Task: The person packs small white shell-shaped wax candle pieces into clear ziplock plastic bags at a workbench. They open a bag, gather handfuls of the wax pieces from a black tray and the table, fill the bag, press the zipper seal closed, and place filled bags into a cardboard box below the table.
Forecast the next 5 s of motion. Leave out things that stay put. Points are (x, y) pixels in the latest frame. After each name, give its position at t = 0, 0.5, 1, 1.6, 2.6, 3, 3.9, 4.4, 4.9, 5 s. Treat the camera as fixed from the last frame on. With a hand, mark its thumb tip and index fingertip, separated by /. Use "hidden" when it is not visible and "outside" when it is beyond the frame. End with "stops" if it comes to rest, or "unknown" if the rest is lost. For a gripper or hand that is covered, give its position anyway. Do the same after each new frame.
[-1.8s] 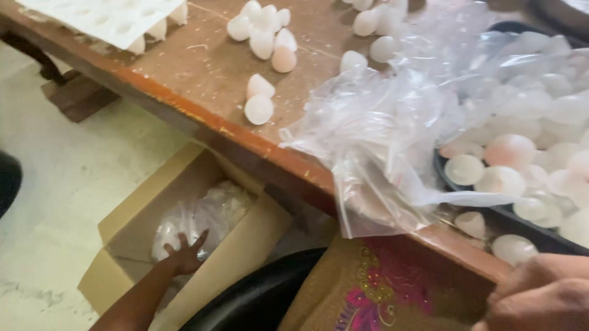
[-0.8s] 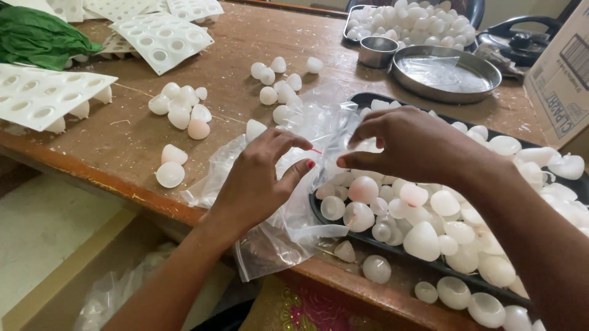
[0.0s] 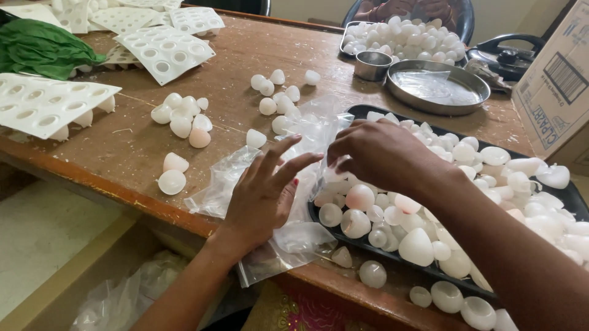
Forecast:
clear ziplock bag with red seal: (324, 147) (320, 134) (391, 72) (365, 130) (480, 105) (451, 117) (465, 83) (495, 104) (431, 144) (439, 141)
pinkish wax shell: (360, 198) (360, 198) (360, 198) (360, 198) (360, 198) (360, 198) (352, 200) (416, 133) (454, 159) (470, 163)
left hand: (293, 187)/(311, 156) (278, 185)/(292, 169) (288, 205)/(303, 181) (281, 186)/(293, 167) (468, 130)/(453, 126) (421, 96)/(420, 91) (364, 108)/(385, 49) (408, 132)/(412, 72) (406, 153)/(423, 86) (408, 150)/(418, 83)
right hand: (334, 174)/(325, 158) (348, 101)/(328, 113) (545, 19)/(533, 17) (493, 71)/(487, 64) (491, 121)/(500, 106) (509, 117)/(517, 104) (357, 213)/(338, 190) (418, 169)/(406, 133) (448, 120)/(446, 108) (472, 107)/(469, 96)

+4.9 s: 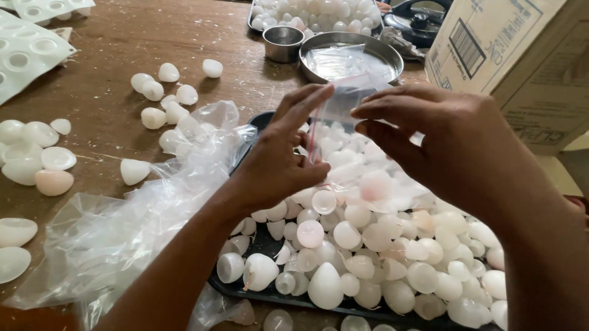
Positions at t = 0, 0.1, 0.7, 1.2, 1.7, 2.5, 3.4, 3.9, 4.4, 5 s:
clear ziplock bag with red seal: (359, 147) (368, 144) (315, 88) (346, 114) (393, 145) (375, 135) (391, 132) (380, 133) (382, 129) (370, 132)
pinkish wax shell: (375, 186) (392, 191) (368, 140) hidden hidden hidden hidden hidden hidden hidden
white wax shell: hidden hidden hidden hidden hidden hidden hidden hidden (429, 155) (365, 135)
left hand: (325, 173)/(336, 89) (327, 170)/(329, 86) (277, 129)/(248, 67) (314, 160)/(353, 75) (362, 179)/(413, 99) (334, 165)/(379, 96) (338, 169)/(385, 95) (332, 173)/(377, 83) (327, 166)/(375, 85) (325, 166)/(375, 78)
right hand: (365, 137)/(362, 120) (388, 125)/(384, 109) (515, 273)/(498, 254) (483, 272)/(461, 248) (475, 276)/(448, 252) (390, 141)/(400, 127) (464, 165)/(472, 141) (424, 123)/(421, 103) (433, 167)/(421, 145) (402, 143)/(388, 117)

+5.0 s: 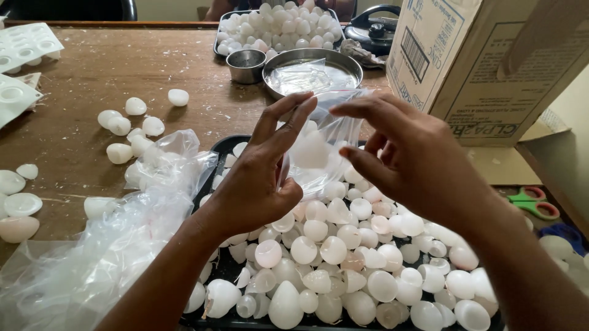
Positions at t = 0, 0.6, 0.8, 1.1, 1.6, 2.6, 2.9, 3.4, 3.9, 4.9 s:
clear ziplock bag with red seal: (318, 147) (303, 100) (306, 204) (359, 278) (374, 255) (344, 249) (332, 250) stops
pinkish wax shell: hidden (248, 199) outside outside outside hidden hidden hidden hidden hidden
white wax shell: hidden (279, 189) outside outside outside hidden hidden hidden hidden hidden
white wax shell: hidden (283, 167) (290, 322) outside (403, 330) outside outside stops
white wax shell: (313, 150) (310, 169) outside outside outside outside outside stops
left hand: (280, 183)/(312, 96) (209, 15)/(221, 49) outside/(163, 36) (274, 144)/(273, 150) (297, 162)/(293, 163) (325, 146)/(307, 117) (342, 155)/(335, 157) (340, 159)/(335, 160) (347, 155)/(336, 158) (324, 160)/(313, 167)
right hand: (349, 155)/(335, 130) (399, 62)/(409, 40) (442, 57)/(469, 37) (370, 137)/(379, 124) (389, 144)/(387, 126) (375, 144)/(374, 125) (371, 146)/(368, 133) (367, 145)/(364, 147) (359, 150)/(354, 154) (375, 140)/(371, 145)

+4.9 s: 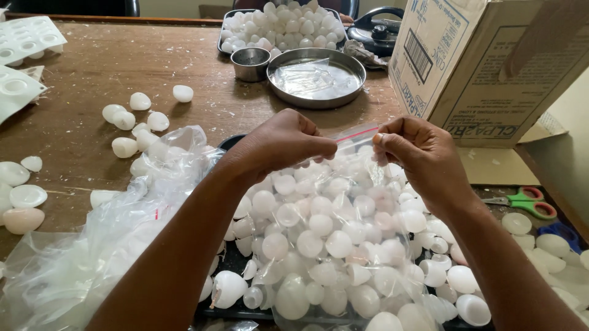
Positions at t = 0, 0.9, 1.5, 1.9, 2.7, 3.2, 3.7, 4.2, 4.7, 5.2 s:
clear ziplock bag with red seal: (336, 239) (339, 239) (340, 240) (339, 238) (339, 242) (341, 242) (339, 240) (344, 237) (348, 237) (352, 235)
left hand: (331, 155)/(320, 162) (320, 152)/(309, 158) (329, 150)/(323, 158) (333, 148)/(328, 156) (343, 148)/(332, 158) (346, 150)/(332, 160) (317, 158)/(309, 166) (299, 162)/(293, 168) (290, 162)/(281, 169) (286, 159)/(279, 164)
right hand: (380, 137)/(376, 142) (392, 134)/(388, 138) (385, 135)/(381, 140) (383, 135)/(380, 139) (364, 142)/(357, 146) (361, 145)/(355, 148) (375, 138)/(370, 145) (382, 136)/(377, 141) (388, 134)/(383, 138) (395, 131)/(390, 136)

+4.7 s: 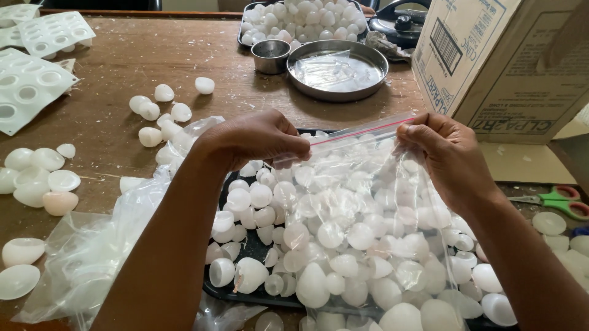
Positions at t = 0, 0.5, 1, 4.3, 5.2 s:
clear ziplock bag with red seal: (366, 230) (370, 229) (374, 227) outside outside
left hand: (308, 154)/(299, 161) (304, 151)/(297, 157) (301, 148)/(293, 154) outside (167, 276)/(133, 223)
right hand: (409, 126)/(404, 131) (417, 124)/(411, 128) (422, 122)/(417, 125) outside (310, 192)/(317, 175)

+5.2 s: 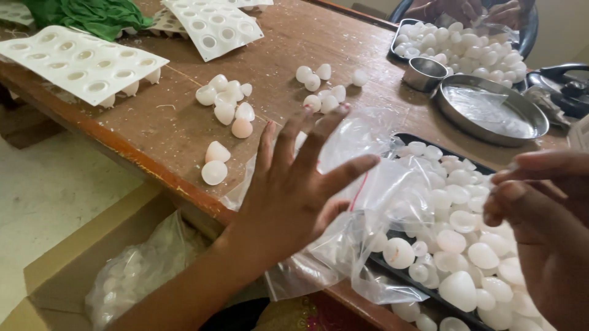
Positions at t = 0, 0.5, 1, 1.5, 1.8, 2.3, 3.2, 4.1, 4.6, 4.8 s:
clear ziplock bag with red seal: (368, 143) (368, 143) (368, 143) (368, 143) (368, 143) (368, 143) (360, 149) (403, 61) (446, 144) (510, 119)
pile of empty clear plastic bags: (331, 225) (310, 219) (303, 223) (301, 230) (306, 228) (304, 231) (327, 240) (331, 239) stops
left hand: (354, 212)/(377, 158) (327, 200)/(335, 140) (303, 181)/(305, 161) (314, 210)/(312, 160) (304, 195)/(304, 161) (292, 207)/(320, 175) (342, 188)/(343, 153) (360, 20)/(343, 1) (397, 114)/(373, 90) (390, 92)/(372, 85)
right hand: (519, 191)/(530, 179) (325, 257)/(338, 190) (308, 237)/(311, 171) (339, 204)/(329, 177) (379, 242)/(382, 241) (350, 252)/(358, 241) (354, 252)/(360, 243) (363, 236)/(379, 229) (490, 187)/(525, 157) (517, 175)/(531, 176)

